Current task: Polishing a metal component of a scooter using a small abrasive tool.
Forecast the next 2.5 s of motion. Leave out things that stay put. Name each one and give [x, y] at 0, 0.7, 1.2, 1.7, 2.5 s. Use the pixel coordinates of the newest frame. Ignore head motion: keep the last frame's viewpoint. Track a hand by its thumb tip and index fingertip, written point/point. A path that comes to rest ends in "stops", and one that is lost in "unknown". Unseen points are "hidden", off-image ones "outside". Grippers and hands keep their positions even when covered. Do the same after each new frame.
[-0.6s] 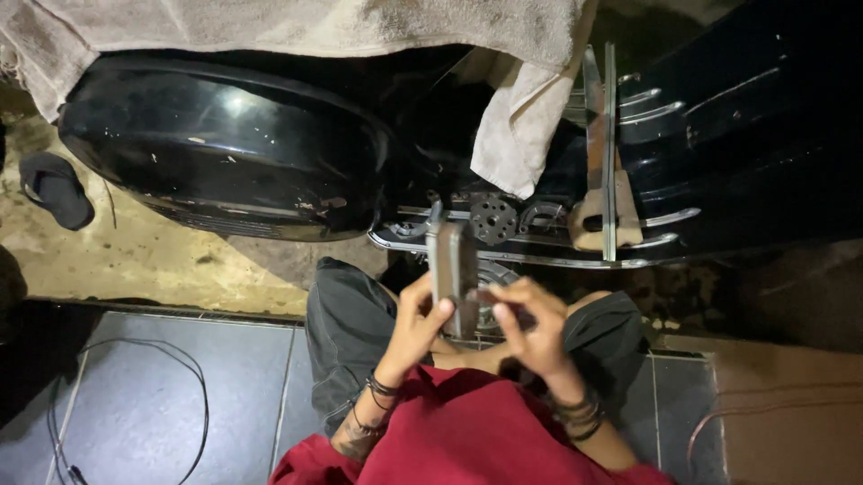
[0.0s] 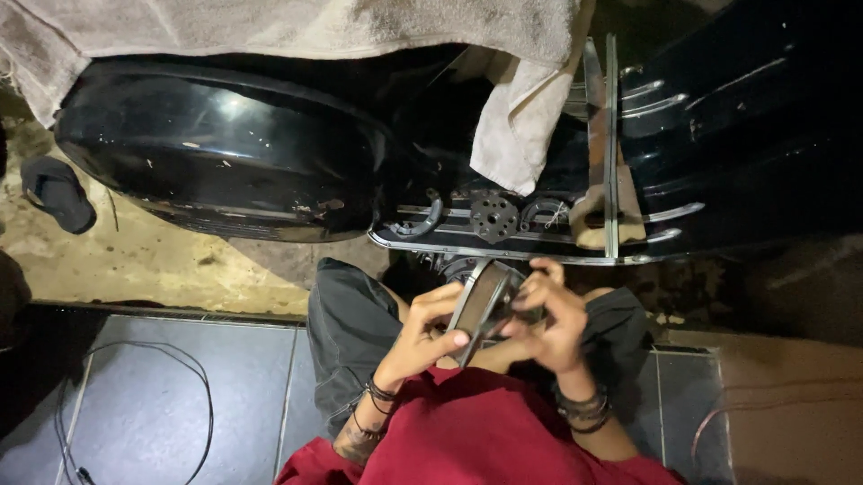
left hand: [473, 340]/[476, 329] [466, 346]/[483, 305] [470, 343]/[486, 320] [471, 346]/[489, 296] [475, 362]/[488, 295]
right hand: [499, 330]/[518, 312] [506, 323]/[525, 300] [484, 356]/[506, 326] [524, 313]/[541, 296] [539, 314]/[539, 281]

